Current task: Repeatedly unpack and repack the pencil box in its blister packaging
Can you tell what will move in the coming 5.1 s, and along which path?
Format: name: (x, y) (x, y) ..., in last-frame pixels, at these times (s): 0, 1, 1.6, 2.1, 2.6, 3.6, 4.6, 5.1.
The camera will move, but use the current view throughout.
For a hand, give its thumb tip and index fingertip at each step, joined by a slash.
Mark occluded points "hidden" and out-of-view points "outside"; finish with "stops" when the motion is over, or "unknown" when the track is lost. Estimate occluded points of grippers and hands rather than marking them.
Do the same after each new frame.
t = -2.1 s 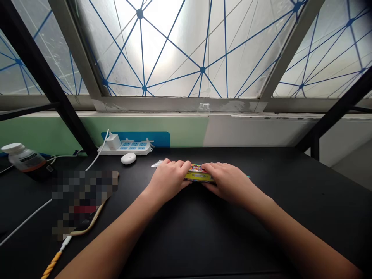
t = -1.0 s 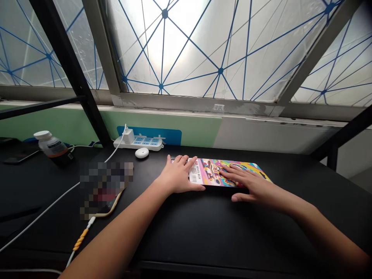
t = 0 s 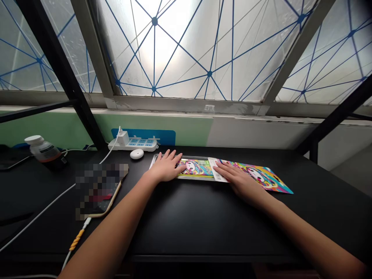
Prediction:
colorful pencil box: (187, 167) (190, 164) (191, 164) (190, 162) (193, 201) (202, 198) (196, 196) (195, 196)
printed cardboard backing card: (247, 175) (184, 190) (196, 187) stops
left hand: (188, 165)/(182, 154) (188, 164)/(186, 157) (188, 162)/(185, 157) (180, 165)/(179, 155) (170, 210)/(173, 192) (169, 207)/(166, 186) (171, 212)/(163, 179) (164, 201)/(169, 183)
right hand: (228, 178)/(214, 167) (175, 191)/(172, 192) (196, 166)/(199, 158) (205, 166)/(207, 158) (227, 216)/(217, 204) (245, 205)/(229, 187) (199, 192)/(198, 185) (199, 186)/(202, 183)

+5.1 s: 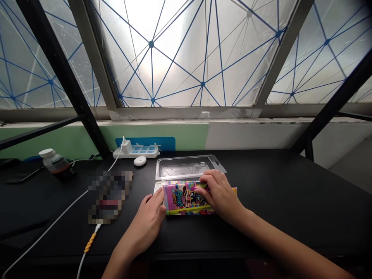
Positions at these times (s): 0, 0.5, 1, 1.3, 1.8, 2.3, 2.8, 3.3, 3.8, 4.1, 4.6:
colorful pencil box: (195, 198) (199, 205) (199, 196) (198, 189) (189, 167) (190, 167) (184, 165) (181, 167) (176, 174) (179, 176) (179, 176)
printed cardboard backing card: (192, 198) (192, 198) (192, 198) (192, 198) (192, 198) (192, 198) (195, 193) (214, 193) (232, 177) (241, 182) (246, 178)
clear plastic blister tray: (189, 167) (189, 167) (189, 167) (189, 167) (189, 167) (189, 167) (189, 167) (184, 165) (181, 172) (184, 173) (185, 173)
left hand: (167, 204)/(171, 187) (170, 207)/(166, 186) (167, 204)/(164, 182) (179, 202)/(169, 175) (175, 171)/(166, 162) (190, 167)/(184, 156) (185, 165)/(181, 156) (183, 165)/(182, 159) (195, 175)/(192, 165) stops
right hand: (197, 188)/(200, 185) (239, 231)/(225, 191) (230, 205)/(226, 182) (231, 198)/(227, 179) (211, 170)/(207, 159) (212, 175)/(205, 169) (202, 195)/(202, 184) (218, 175)/(226, 178) (215, 166)/(216, 168) (218, 169)/(218, 174) (225, 166)/(226, 169)

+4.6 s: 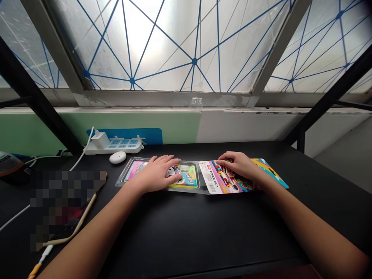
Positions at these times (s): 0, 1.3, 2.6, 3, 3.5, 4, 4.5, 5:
colorful pencil box: (163, 175) (182, 180) (186, 157) (178, 174) (179, 173) (182, 170) (186, 163) hidden
printed cardboard backing card: (241, 176) (227, 182) (192, 172) (183, 185) (182, 187) (184, 182) (190, 161) (191, 170)
clear plastic blister tray: (164, 176) (177, 183) (183, 160) (175, 175) (178, 175) (181, 172) (186, 165) (186, 176)
left hand: (181, 175)/(181, 162) (155, 141)/(164, 150) (178, 163)/(168, 161) (185, 175)/(171, 171) (184, 178)/(176, 167) (189, 180)/(181, 159) (182, 171)/(174, 155) (185, 186)/(178, 170)
right hand: (217, 161)/(218, 164) (209, 173)/(208, 162) (204, 168)/(210, 164) (198, 185)/(191, 184) (191, 184)/(188, 167) (195, 181)/(197, 159) (199, 173)/(203, 159) (192, 184)/(186, 169)

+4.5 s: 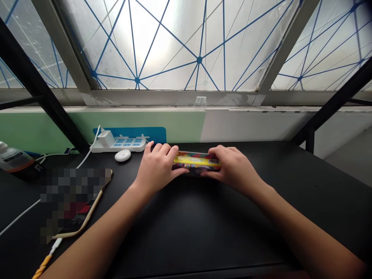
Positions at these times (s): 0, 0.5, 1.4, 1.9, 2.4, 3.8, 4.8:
colorful pencil box: (191, 162) hidden hidden (173, 170) (169, 169) (178, 164) (182, 165)
printed cardboard backing card: (194, 160) (196, 169) (200, 170) (220, 168) (214, 167) (196, 207) (186, 198)
clear plastic blister tray: (192, 164) (192, 174) (176, 172) (168, 171) (164, 171) (171, 168) (176, 171)
left hand: (187, 169)/(178, 154) (190, 185)/(182, 169) (193, 187)/(185, 158) (184, 169)/(179, 152) (176, 164)/(173, 156) (176, 163)/(175, 153) (174, 161)/(172, 157)
right hand: (204, 173)/(208, 159) (197, 183)/(191, 168) (210, 184)/(203, 167) (204, 188)/(193, 166) (189, 186)/(182, 165) (157, 237)/(154, 205) (195, 172)/(195, 157)

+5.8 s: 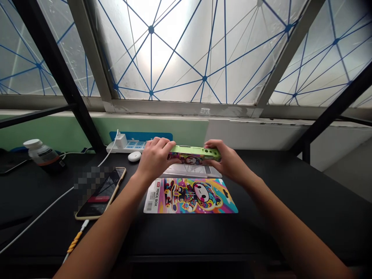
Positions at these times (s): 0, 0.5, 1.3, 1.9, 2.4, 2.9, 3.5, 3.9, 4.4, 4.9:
colorful pencil box: (189, 154) (191, 197) (200, 204) (194, 200) (189, 197) (187, 197) (192, 204) (192, 193) (193, 182) (188, 166)
left hand: (179, 159)/(175, 147) (171, 215)/(170, 191) (171, 214)/(159, 178) (165, 199)/(158, 197) (169, 209)/(157, 176) (157, 198)/(159, 180) (158, 198)/(157, 183) (152, 194)/(155, 179) (166, 185)/(159, 170) (170, 171)/(165, 159)
right hand: (205, 161)/(204, 148) (218, 215)/(210, 199) (231, 179)/(225, 181) (223, 192)/(225, 200) (194, 192)/(195, 187) (196, 192)/(200, 187) (227, 228)/(222, 190) (230, 201)/(226, 186) (227, 195)/(223, 175) (210, 170)/(207, 161)

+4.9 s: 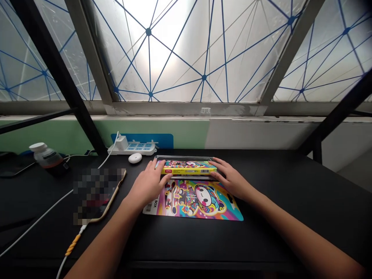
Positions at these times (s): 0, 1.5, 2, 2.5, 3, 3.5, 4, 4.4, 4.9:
colorful pencil box: (188, 168) (183, 166) (180, 168) (175, 172) (176, 175) (178, 177) (177, 177) (176, 179) (195, 185)
printed cardboard backing card: (192, 199) (195, 206) (218, 195) (224, 177) (247, 182) (252, 184) (253, 181) (239, 183) (234, 185)
clear plastic blister tray: (188, 165) (188, 165) (178, 168) (177, 174) (179, 176) (181, 177) (181, 177) (181, 178) (197, 185)
left hand: (169, 173)/(165, 161) (181, 162)/(177, 154) (180, 165)/(179, 159) (187, 167)/(186, 162) (187, 169)/(187, 163) (188, 170)/(189, 164) (188, 171)/(189, 165) (191, 171)/(191, 164) (178, 148)/(182, 150)
right hand: (211, 172)/(208, 162) (202, 194)/(207, 190) (218, 175)/(226, 177) (208, 166)/(210, 169) (220, 169)/(228, 176) (225, 171)/(234, 178) (228, 166)/(234, 172) (218, 167)/(223, 173) (220, 173)/(223, 175)

